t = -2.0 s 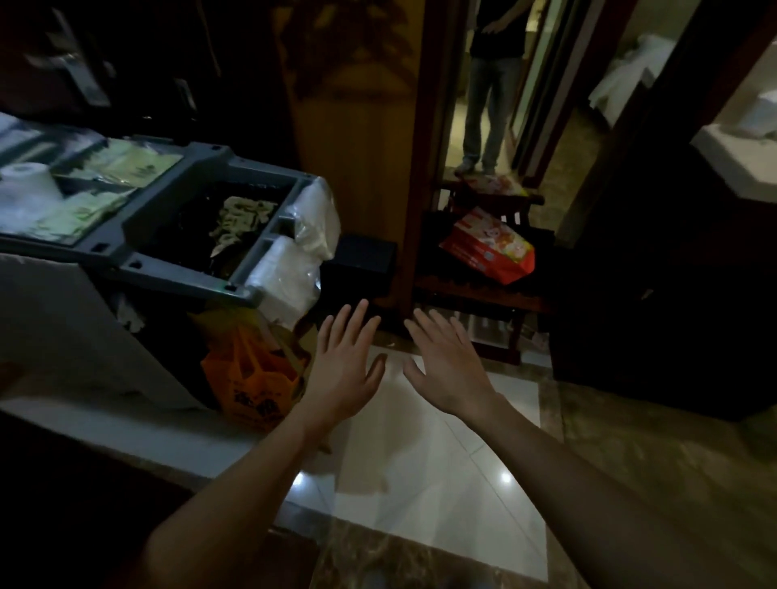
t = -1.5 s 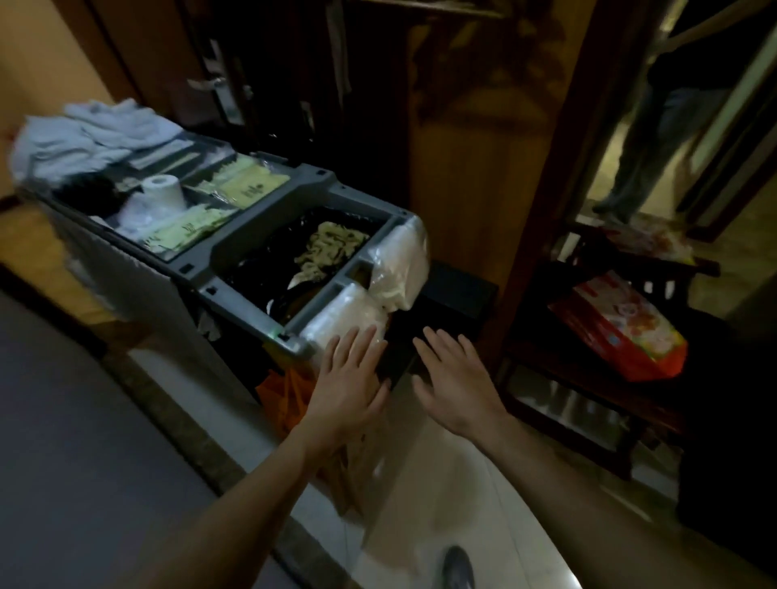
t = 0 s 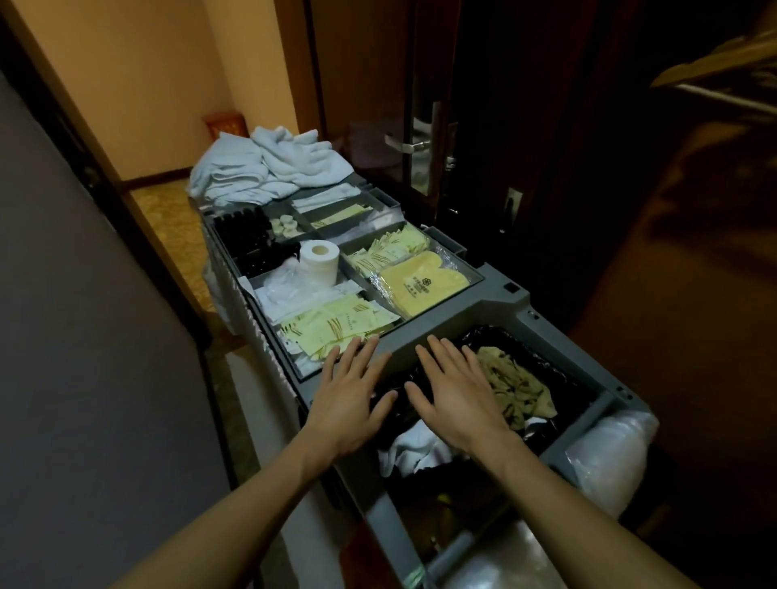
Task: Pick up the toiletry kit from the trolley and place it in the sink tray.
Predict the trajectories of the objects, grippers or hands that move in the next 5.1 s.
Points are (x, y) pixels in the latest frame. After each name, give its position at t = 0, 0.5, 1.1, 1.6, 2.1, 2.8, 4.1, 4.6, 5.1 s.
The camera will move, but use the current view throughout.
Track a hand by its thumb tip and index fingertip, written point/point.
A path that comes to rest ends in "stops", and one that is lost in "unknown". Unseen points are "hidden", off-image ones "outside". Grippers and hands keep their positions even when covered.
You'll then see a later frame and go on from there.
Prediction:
translucent white toiletry kit packet: hidden hidden hidden hidden hidden hidden (361, 201) (385, 236) (408, 258)
small pale yellow striped sachet: hidden hidden hidden hidden hidden hidden (379, 207) (406, 248) (439, 270)
left hand: (392, 390)/(387, 348) (362, 352)/(357, 317) (312, 254)/(318, 242) (325, 239)/(337, 229) (323, 217)/(335, 209) (346, 237)/(359, 228) (349, 200)/(358, 195) (369, 235)/(378, 239) (415, 260)/(413, 255)
right hand: (409, 382)/(420, 343) (387, 347)/(393, 311) (328, 253)/(342, 240) (345, 245)/(358, 228) (347, 235)/(356, 219) (366, 246)/(376, 238) (380, 212)/(379, 203) (416, 247)/(413, 243) (440, 277)/(447, 263)

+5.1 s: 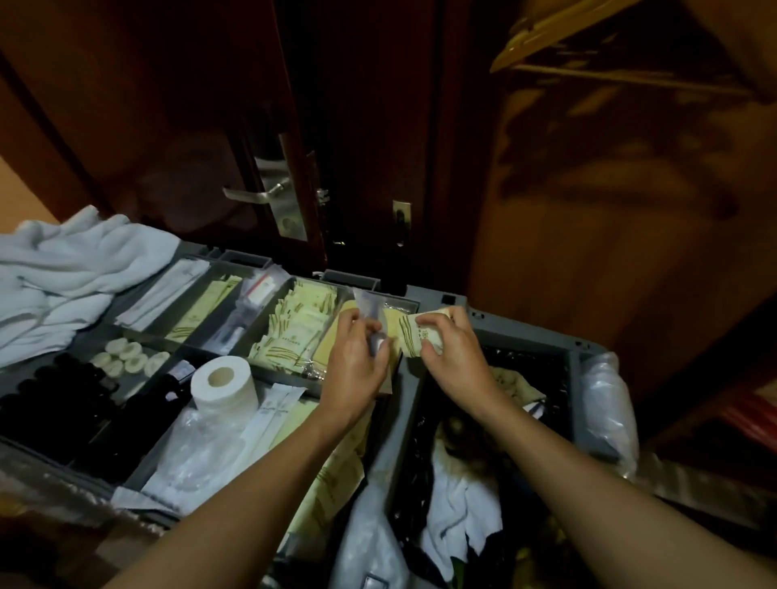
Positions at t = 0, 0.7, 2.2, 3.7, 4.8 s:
translucent white toiletry kit packet: (375, 336) (412, 354) (546, 467) outside hidden
small pale yellow striped sachet: (415, 332) (454, 350) (607, 468) outside hidden
left hand: (387, 336)/(377, 330) (407, 358)/(410, 353) (552, 479)/(547, 447) outside unknown
right hand: (423, 340)/(418, 319) (463, 360)/(454, 349) (609, 469)/(602, 446) outside unknown

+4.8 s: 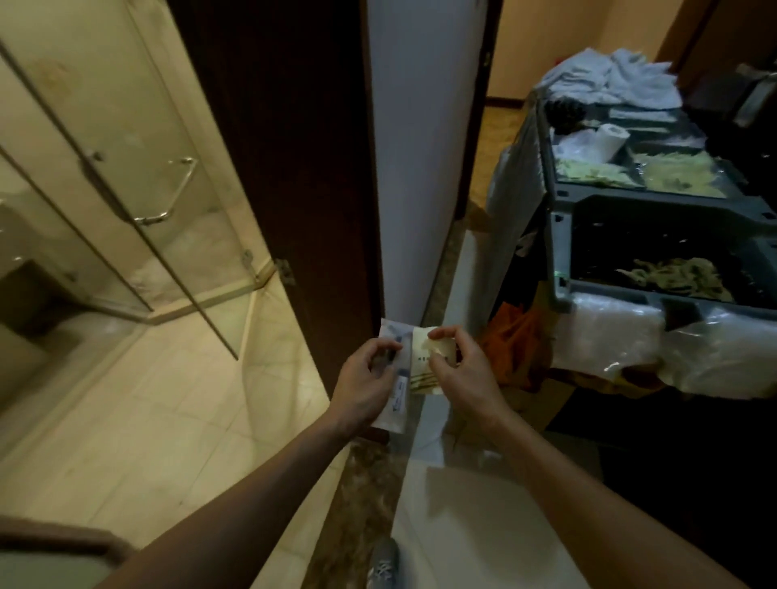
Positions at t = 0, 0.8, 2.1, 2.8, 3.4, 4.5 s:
translucent white toiletry kit packet: (396, 374) (274, 401) (4, 311) outside outside outside
small pale yellow striped sachet: (430, 359) (296, 372) (13, 276) outside outside outside
left hand: (399, 361)/(403, 346) (263, 385)/(260, 351) outside outside outside outside
right hand: (432, 356)/(431, 336) (295, 372)/(288, 347) (16, 274)/outside outside outside outside

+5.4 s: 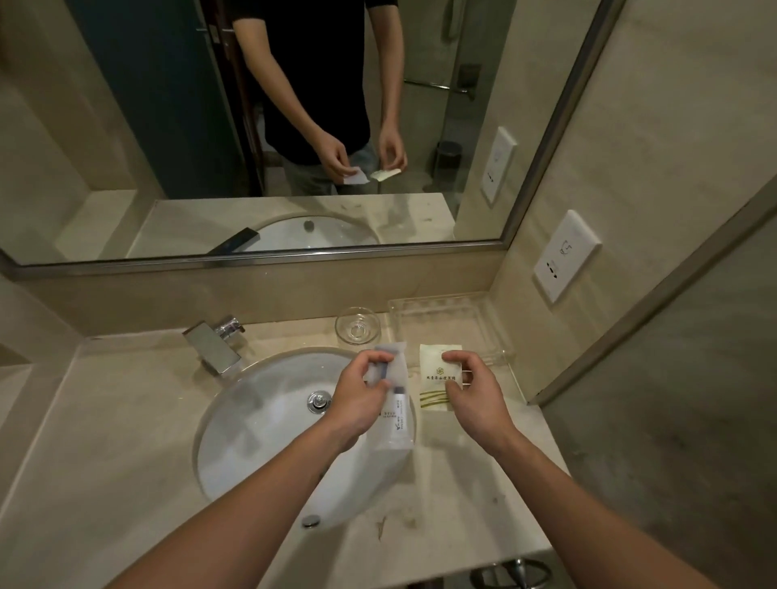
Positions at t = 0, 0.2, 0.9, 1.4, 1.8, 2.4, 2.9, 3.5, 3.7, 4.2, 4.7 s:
translucent white toiletry kit packet: (393, 396) (398, 374) (411, 330) (411, 329) (414, 326) (412, 326) (413, 325) (412, 324) stops
small pale yellow striped sachet: (439, 376) (435, 356) (434, 326) (435, 320) (432, 320) (431, 321) (429, 318) (427, 317) stops
left hand: (386, 384)/(393, 363) (394, 363)/(400, 342) (402, 321)/(405, 306) (405, 317)/(397, 303) (422, 330)/(414, 302) (420, 326)/(411, 301) (419, 326)/(410, 302) (420, 325)/(411, 301) (423, 321)/(410, 299) (420, 330)/(409, 303) (426, 366)/(423, 334)
right hand: (453, 387)/(443, 360) (447, 364)/(439, 340) (445, 327)/(437, 308) (440, 324)/(436, 302) (436, 326)/(429, 308) (434, 324)/(427, 307) (432, 321)/(426, 303) (431, 319)/(424, 303) (436, 319)/(427, 302) (438, 321)/(431, 307) (452, 359)/(448, 343)

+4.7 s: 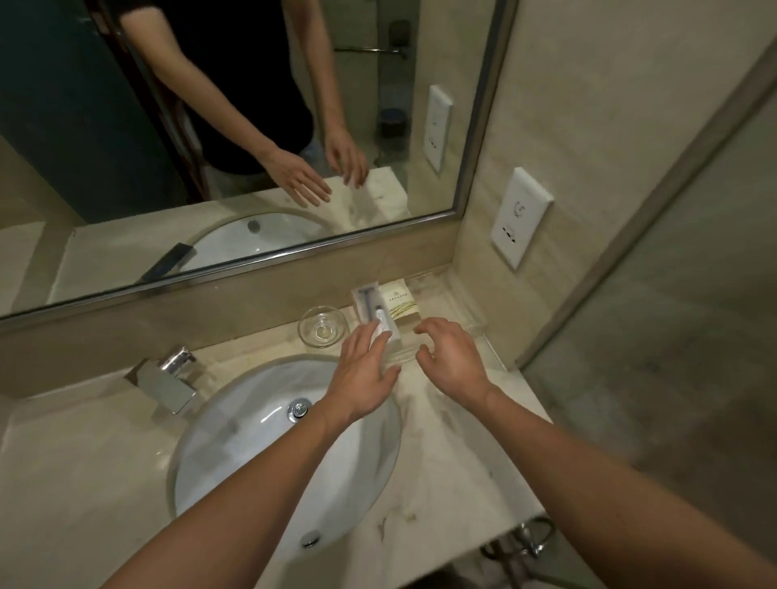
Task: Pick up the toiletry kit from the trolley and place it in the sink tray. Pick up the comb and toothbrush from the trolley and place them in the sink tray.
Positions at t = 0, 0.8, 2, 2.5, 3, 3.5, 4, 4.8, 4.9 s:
left hand: (397, 365)/(388, 330) outside unknown
right hand: (423, 352)/(417, 335) outside unknown

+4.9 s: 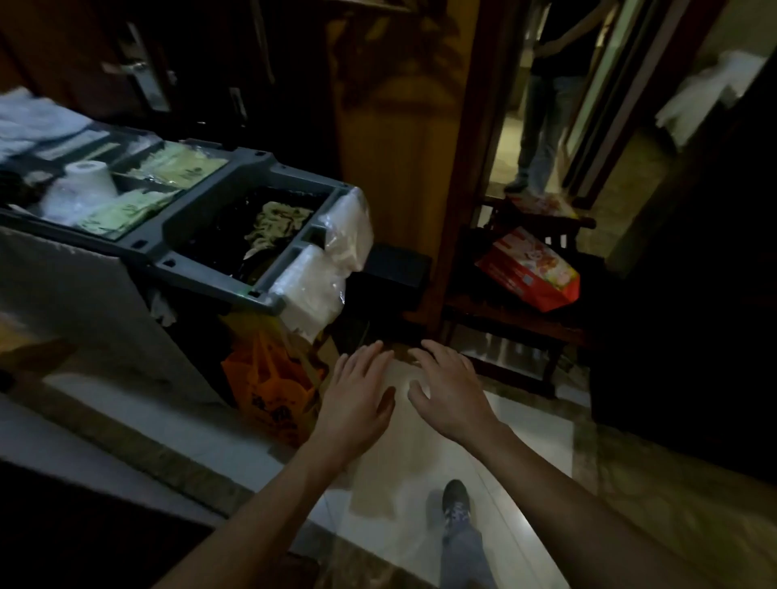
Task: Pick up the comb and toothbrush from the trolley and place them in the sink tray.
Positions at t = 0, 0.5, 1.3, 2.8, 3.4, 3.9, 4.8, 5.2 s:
left hand: (390, 390)/(388, 350) (356, 286)/(344, 256) (274, 238)/(260, 226) (144, 178)/(142, 169) (79, 158)/(87, 154) (78, 155)/(80, 144) (39, 133)/(53, 130) (54, 138)/(72, 142)
right hand: (412, 377)/(410, 344) (368, 270)/(361, 250) (287, 227)/(280, 214) (162, 170)/(159, 157) (92, 157)/(94, 145) (86, 140)/(85, 128) (57, 124)/(63, 115) (67, 138)/(77, 133)

